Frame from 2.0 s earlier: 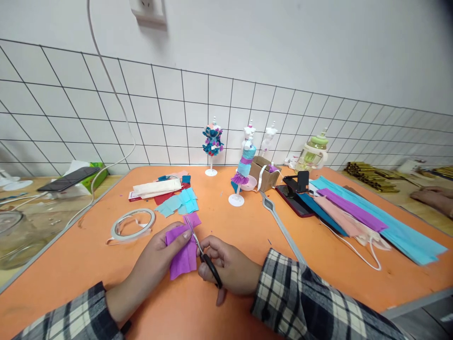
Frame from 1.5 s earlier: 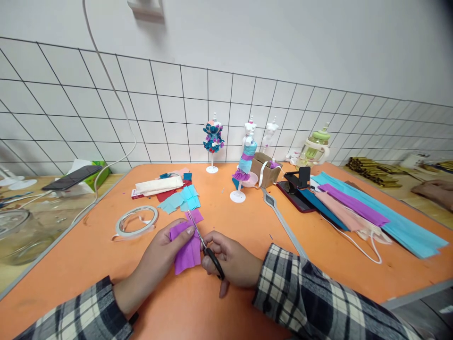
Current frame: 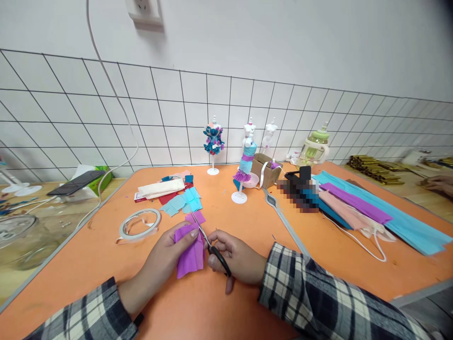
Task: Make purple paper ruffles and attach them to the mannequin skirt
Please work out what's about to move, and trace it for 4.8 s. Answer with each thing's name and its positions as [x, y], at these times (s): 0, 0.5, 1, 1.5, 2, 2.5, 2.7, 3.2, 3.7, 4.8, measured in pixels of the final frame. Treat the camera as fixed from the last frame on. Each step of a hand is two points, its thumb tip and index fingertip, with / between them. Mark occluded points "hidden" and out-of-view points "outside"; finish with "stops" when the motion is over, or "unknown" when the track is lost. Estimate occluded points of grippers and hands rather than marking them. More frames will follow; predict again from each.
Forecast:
purple crepe paper: [190, 251] [188, 254] [190, 254] [190, 241] [199, 251] [208, 241] [201, 236] [183, 226] [183, 235] [184, 236]
black-handled scissors: [210, 247] [210, 248] [209, 246] [225, 223] [217, 233] [239, 210] [236, 212] [213, 248] stops
left hand: [200, 230]/[198, 240] [201, 232]/[200, 240] [202, 233]/[197, 243] [193, 217]/[190, 224] [208, 232]/[204, 240] [208, 236]/[212, 233] [201, 228]/[205, 224] [185, 218]/[177, 214] [192, 220]/[185, 207] [195, 222]/[185, 210]
right hand: [200, 267]/[204, 251] [201, 271]/[203, 253] [201, 264]/[202, 252] [212, 234]/[219, 223] [203, 255]/[215, 231] [226, 221]/[234, 208] [225, 219]/[232, 210] [209, 267]/[213, 252] [206, 264]/[211, 254] [203, 266]/[209, 255]

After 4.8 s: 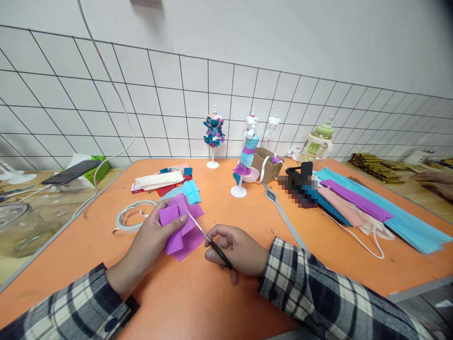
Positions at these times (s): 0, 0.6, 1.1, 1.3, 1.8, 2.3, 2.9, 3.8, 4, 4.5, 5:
left hand: [192, 214]/[182, 202] [193, 217]/[185, 206] [196, 218]/[186, 208] [194, 216]/[186, 208] [192, 217]/[193, 214] [195, 218]/[196, 220] [195, 220]/[193, 229] [197, 223]/[192, 232] [194, 218]/[194, 226] [194, 217]/[198, 221] [196, 220]/[199, 228]

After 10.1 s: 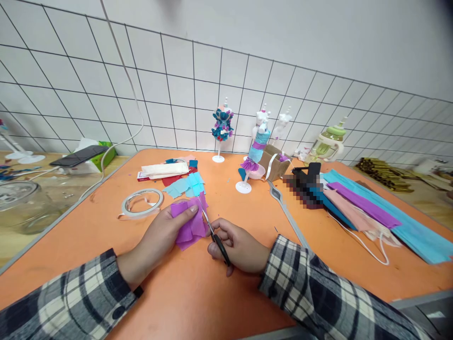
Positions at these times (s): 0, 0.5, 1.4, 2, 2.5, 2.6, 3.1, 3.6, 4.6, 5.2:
left hand: [200, 205]/[199, 213] [203, 209]/[200, 218] [203, 209]/[201, 221] [203, 209]/[200, 219] [204, 210]/[199, 220] [204, 210]/[198, 221] [205, 212]/[199, 226] [207, 215]/[202, 226] [207, 214]/[207, 225] [205, 213]/[203, 223]

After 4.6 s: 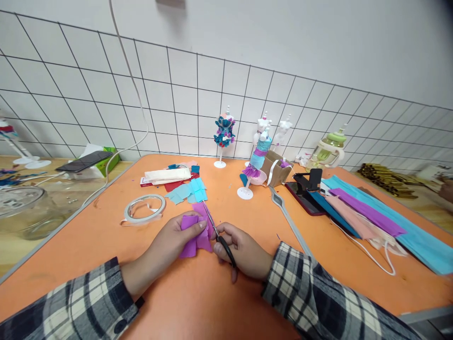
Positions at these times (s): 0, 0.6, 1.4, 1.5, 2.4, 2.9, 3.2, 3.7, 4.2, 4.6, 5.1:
purple crepe paper: [196, 234] [194, 234] [193, 230] [197, 235] [210, 231] [193, 213] [189, 217] [193, 217] [194, 216] [191, 223] [195, 222]
black-handled scissors: [219, 237] [218, 240] [231, 220] [227, 225] [239, 216] [237, 214] [219, 245] stops
left hand: [210, 221]/[209, 232] [208, 220]/[206, 230] [203, 213]/[205, 216] [211, 222]/[214, 228] [216, 231]/[208, 244] [197, 208]/[198, 205] [192, 205]/[191, 206] [197, 210]/[197, 210] [196, 208]/[197, 213] [197, 209]/[197, 214] [202, 212]/[197, 219]
right hand: [205, 254]/[212, 242] [205, 257]/[210, 242] [216, 233]/[225, 217] [212, 241]/[221, 221] [223, 232]/[233, 214] [225, 224]/[231, 220] [213, 263]/[216, 252] [212, 261]/[216, 251] [208, 258]/[214, 247] [207, 257]/[214, 246] [208, 255]/[213, 251]

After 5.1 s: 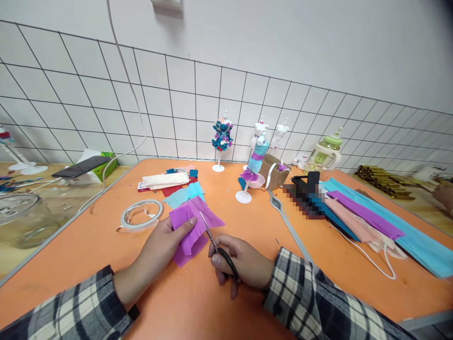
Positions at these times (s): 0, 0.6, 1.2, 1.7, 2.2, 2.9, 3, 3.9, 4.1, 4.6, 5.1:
right hand: [205, 262]/[211, 257] [209, 255]/[212, 260] [208, 256]/[213, 258] [207, 258]/[212, 258] [208, 260]/[212, 258] [222, 249]/[213, 255] [217, 253]/[213, 255] [207, 261]/[210, 257] [207, 262]/[210, 259] [203, 263]/[212, 257] [204, 260]/[211, 254]

